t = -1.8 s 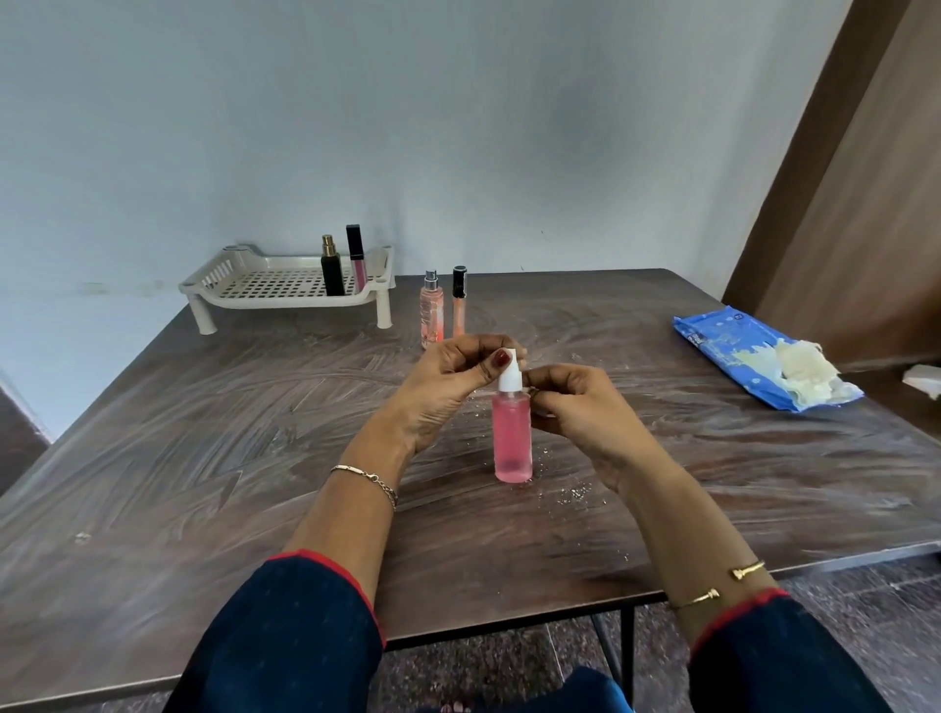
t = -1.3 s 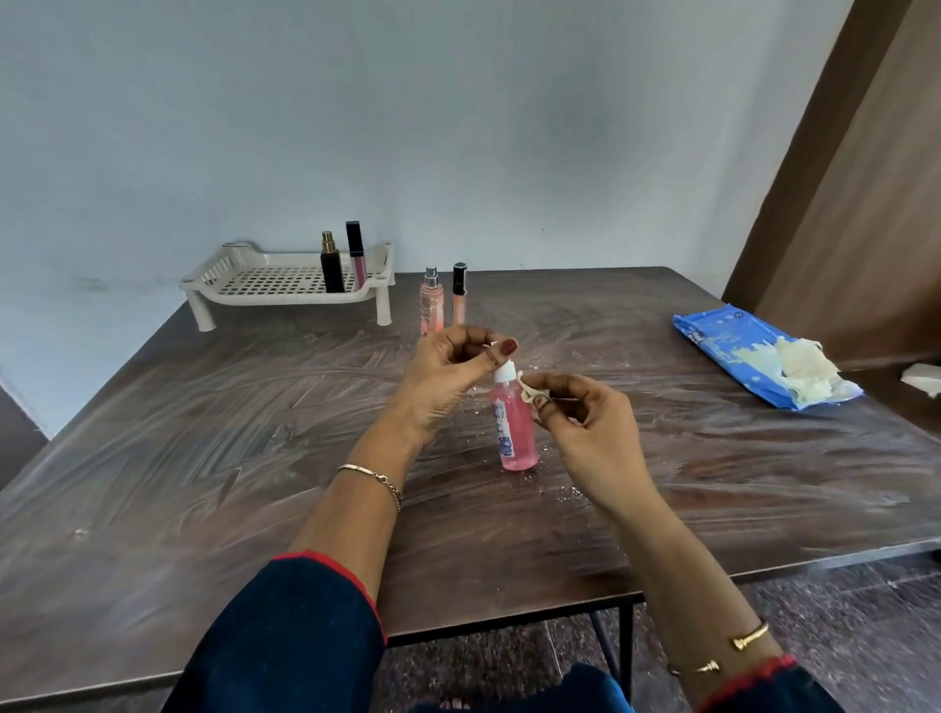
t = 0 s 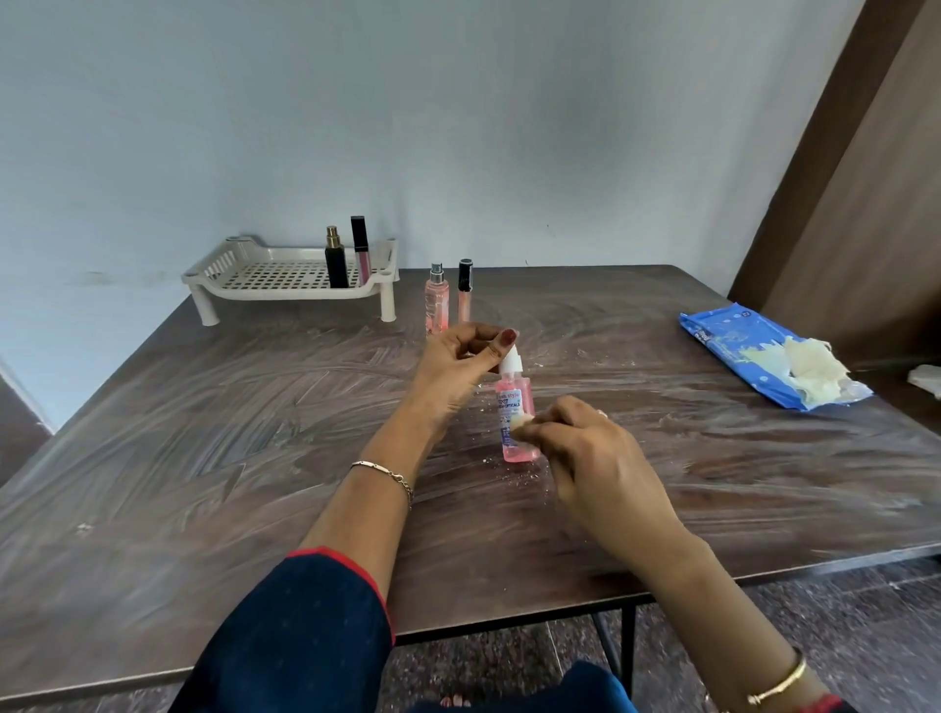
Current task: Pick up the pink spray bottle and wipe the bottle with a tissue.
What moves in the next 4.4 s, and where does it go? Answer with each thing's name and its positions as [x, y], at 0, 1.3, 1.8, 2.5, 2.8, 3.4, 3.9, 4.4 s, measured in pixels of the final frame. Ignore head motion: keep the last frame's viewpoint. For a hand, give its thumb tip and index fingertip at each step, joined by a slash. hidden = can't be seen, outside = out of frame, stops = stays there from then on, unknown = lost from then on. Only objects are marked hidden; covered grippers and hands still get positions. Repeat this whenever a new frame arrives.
small crumpled white tissue: [520, 423] [539, 443] [526, 380] [541, 428] [538, 414] [516, 410] [536, 438] [514, 380]
left hand: [513, 338]/[513, 338] [513, 344]/[503, 339] [508, 340]/[494, 342] [510, 340]/[496, 341] [515, 339]/[499, 339] [510, 333]/[491, 339] [512, 333]/[502, 334] [514, 333]/[507, 335]
right hand: [539, 448]/[515, 429] [562, 468]/[532, 452] [532, 386]/[528, 360] [553, 452]/[542, 446] [563, 424]/[550, 411] [541, 436]/[517, 417] [557, 444]/[532, 431] [528, 385]/[523, 379]

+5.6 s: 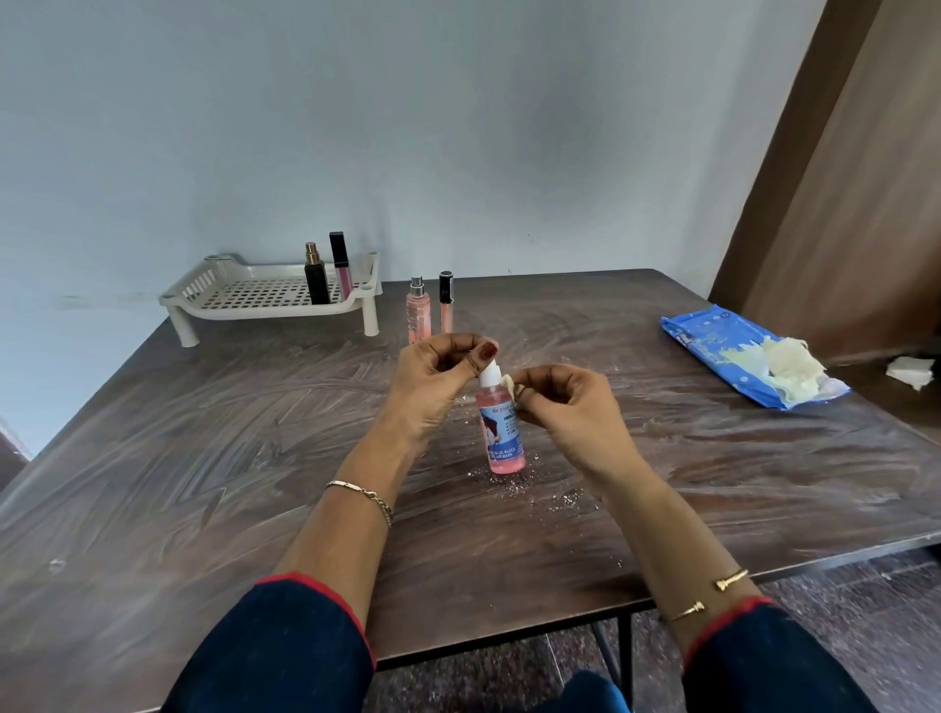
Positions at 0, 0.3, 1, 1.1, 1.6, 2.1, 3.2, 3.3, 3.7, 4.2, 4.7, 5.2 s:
small crumpled white tissue: [510, 387] [496, 403] [519, 406] [518, 387] [512, 427] [545, 440] [521, 440] [506, 410] [494, 432] [533, 397] [534, 388] [518, 387]
left hand: [492, 352]/[490, 344] [494, 348]/[491, 342] [500, 345]/[484, 346] [500, 343]/[484, 345] [500, 341]/[480, 345] [493, 351]/[494, 341] [499, 351]/[488, 357] [501, 351]/[485, 360] [497, 349]/[480, 359] [502, 355]/[496, 355] [500, 362]/[513, 354] [491, 358]/[517, 350]
right hand: [514, 392]/[505, 383] [513, 435]/[500, 411] [537, 414]/[532, 397] [538, 395]/[522, 376] [537, 450]/[518, 438] [567, 446]/[544, 442] [542, 452]/[521, 442] [520, 421]/[507, 409] [514, 451]/[491, 435] [558, 409]/[528, 400] [531, 391]/[519, 388] [510, 408]/[481, 390]

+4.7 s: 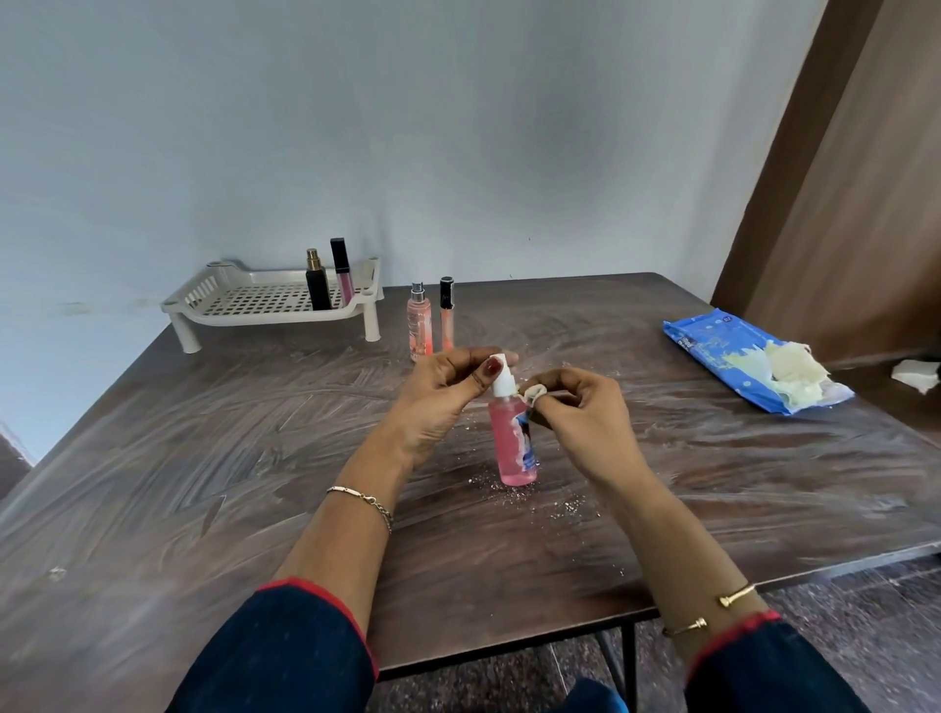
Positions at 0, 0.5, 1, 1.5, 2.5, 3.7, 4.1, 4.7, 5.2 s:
pink spray bottle with white nozzle: [510, 426] [505, 431] [511, 430] [508, 425] [510, 424] [489, 386] [478, 362] [484, 357] [476, 355]
small crumpled white tissue: [535, 394] [519, 393] [527, 399] [522, 407] [504, 445] [505, 396] [569, 400] [529, 359] [555, 374]
left hand: [501, 368]/[513, 360] [491, 365]/[517, 356] [498, 365]/[518, 357] [506, 367]/[512, 356] [505, 371]/[515, 357] [465, 354]/[473, 328] [446, 352]/[457, 343] [460, 360]/[464, 347] [446, 349]/[455, 339]
right hand: [532, 397]/[520, 394] [511, 414]/[481, 396] [523, 413]/[503, 404] [524, 414]/[519, 394] [519, 478]/[506, 464] [543, 410]/[510, 390] [574, 400]/[574, 377] [527, 384]/[533, 376] [549, 375]/[556, 370]

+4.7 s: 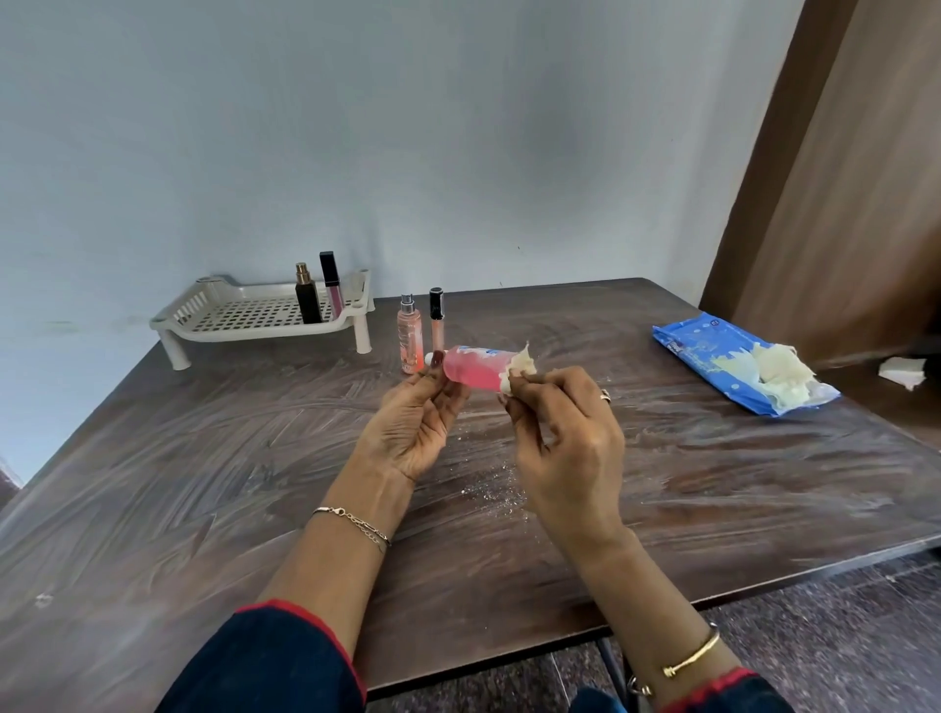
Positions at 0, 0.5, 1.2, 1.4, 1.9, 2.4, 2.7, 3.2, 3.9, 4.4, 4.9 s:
pink spray bottle with white nozzle: [473, 368] [465, 365] [469, 370] [473, 371] [500, 383] [508, 371] [516, 376] [530, 386] [539, 419] [535, 400] [524, 417]
small crumpled white tissue: [518, 369] [543, 383] [499, 385] [530, 404] [550, 418] [554, 419] [562, 371] [513, 400] [571, 405] [559, 373] [532, 388]
left hand: [449, 370]/[453, 358] [436, 360]/[444, 350] [445, 362]/[451, 355] [441, 360]/[445, 351] [482, 367]/[463, 338] [528, 401]/[509, 339] [536, 416]/[511, 383] [530, 433]/[526, 396] [536, 435]/[530, 384] [552, 436]/[537, 396] [533, 436]/[521, 398]
right hand: [516, 393]/[521, 386] [538, 384]/[544, 379] [502, 419]/[490, 385] [523, 429]/[518, 411] [538, 407]/[537, 403] [533, 412]/[549, 412] [569, 371]/[577, 370] [539, 435]/[518, 407] [589, 403]/[574, 404] [563, 389]/[568, 370] [563, 431]/[547, 402]

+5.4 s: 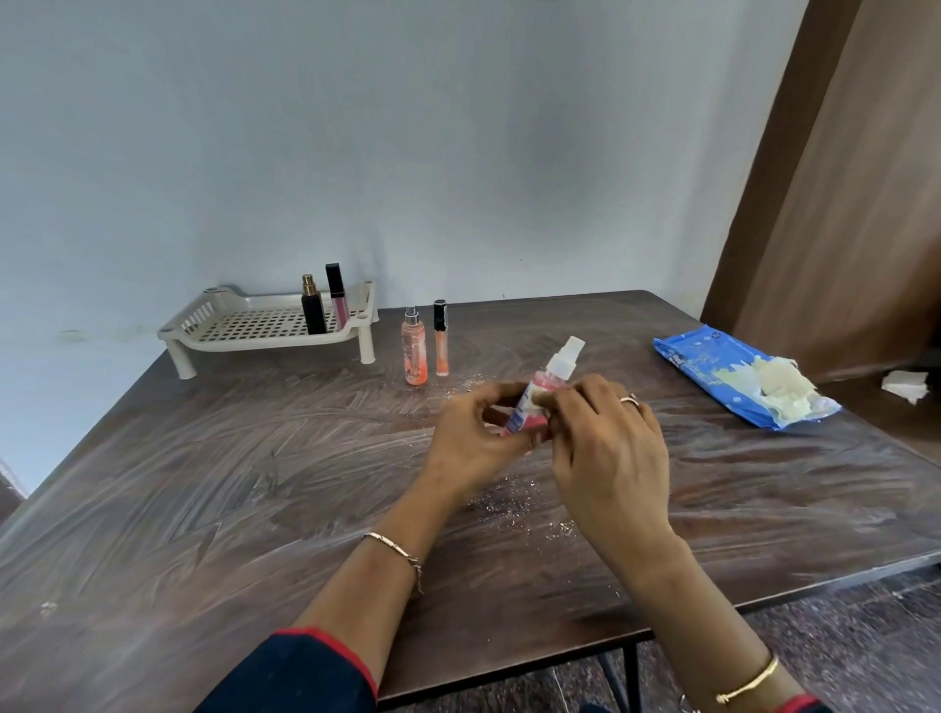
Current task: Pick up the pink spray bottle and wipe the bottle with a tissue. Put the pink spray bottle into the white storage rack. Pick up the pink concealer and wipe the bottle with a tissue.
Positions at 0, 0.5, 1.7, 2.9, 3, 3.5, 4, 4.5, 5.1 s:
pink spray bottle with white nozzle: [544, 388] [547, 393] [511, 394] [425, 357] [390, 344] [241, 286] [271, 301] stops
small crumpled white tissue: [538, 398] [577, 372] [538, 401] [458, 426] [450, 407] [395, 385] [394, 371] [410, 363] [478, 373]
left hand: [550, 430]/[538, 386] [538, 411]/[560, 390] [521, 392]/[550, 373] [436, 351]/[445, 332] [407, 343]/[412, 327] [270, 290]/[241, 270] [294, 307]/[271, 295] [297, 271]/[238, 240] [446, 302]/[435, 294]
right hand: [562, 424]/[555, 402] [583, 384]/[577, 362] [545, 417]/[533, 399] [472, 430]/[455, 413] [459, 413]/[445, 399] [398, 392]/[393, 383] [397, 378]/[393, 368] [414, 365]/[410, 357] [479, 374]/[476, 368]

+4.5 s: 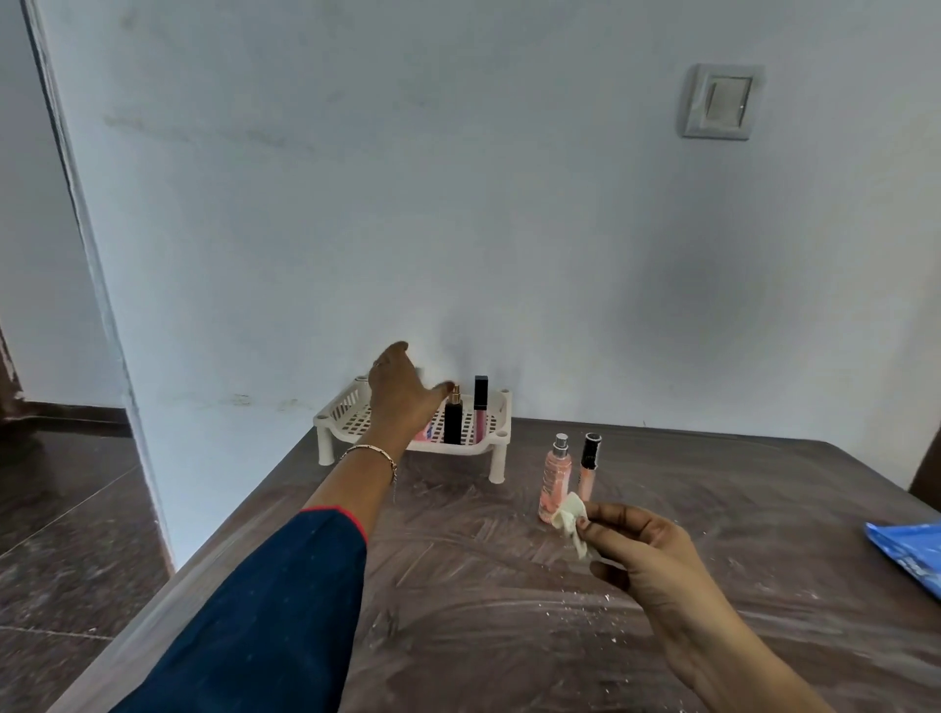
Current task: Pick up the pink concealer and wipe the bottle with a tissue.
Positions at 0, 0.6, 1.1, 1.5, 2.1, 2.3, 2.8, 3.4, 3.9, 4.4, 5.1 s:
small crumpled white tissue: [570, 520] [653, 551] [657, 555] [691, 548] [737, 643] [695, 665] [656, 685] [657, 692] [653, 576] [656, 586] [658, 608]
peach-pink concealer tube with black cap: [588, 469] [588, 469] [589, 475] [614, 488] [642, 674] [642, 674] [653, 673] [644, 660] [654, 671] [659, 678] [665, 693]
left hand: [450, 383]/[403, 345] [603, 440]/[588, 426] [600, 444]/[585, 432] [642, 441]/[605, 434] [669, 598]/[620, 593] [667, 593]/[620, 587] [676, 590]/[655, 567] [644, 655]/[649, 560] [657, 672]/[656, 567] [661, 676]/[665, 571] [678, 659]/[676, 584]
right hand: [575, 524]/[570, 513] [656, 553]/[650, 543] [659, 561]/[655, 547] [692, 554]/[695, 543] [740, 654]/[749, 621] [702, 678]/[703, 644] [671, 708]/[648, 667] [675, 709]/[650, 679] [685, 618]/[663, 574] [680, 650]/[661, 597] [691, 623]/[672, 597]

